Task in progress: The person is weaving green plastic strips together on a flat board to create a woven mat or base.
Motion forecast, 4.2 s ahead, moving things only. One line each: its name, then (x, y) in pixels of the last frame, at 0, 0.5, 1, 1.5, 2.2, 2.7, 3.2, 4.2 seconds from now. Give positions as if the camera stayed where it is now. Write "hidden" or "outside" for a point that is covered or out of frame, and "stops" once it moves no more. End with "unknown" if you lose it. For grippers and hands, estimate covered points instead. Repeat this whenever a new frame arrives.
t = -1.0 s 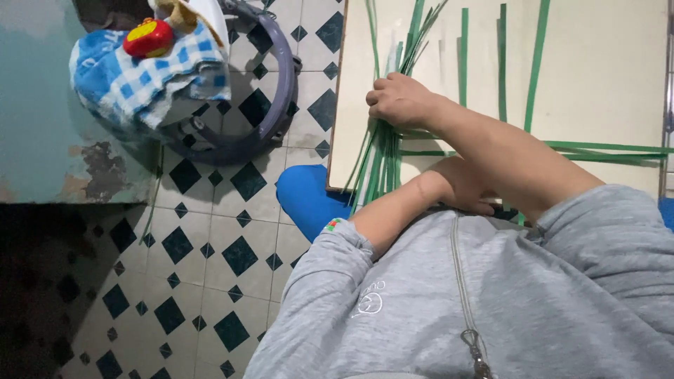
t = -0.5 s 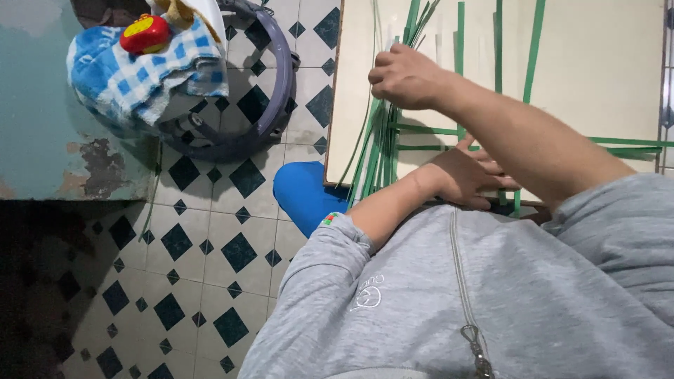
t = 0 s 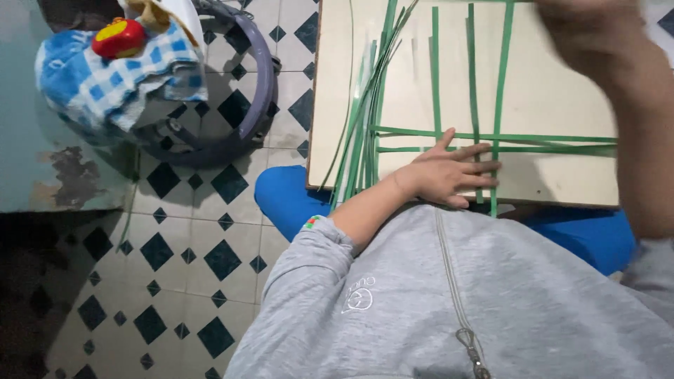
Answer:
long green plastic strip: hidden (611, 123) (604, 112) (592, 117) (593, 113) (582, 113) (574, 95) (557, 60)

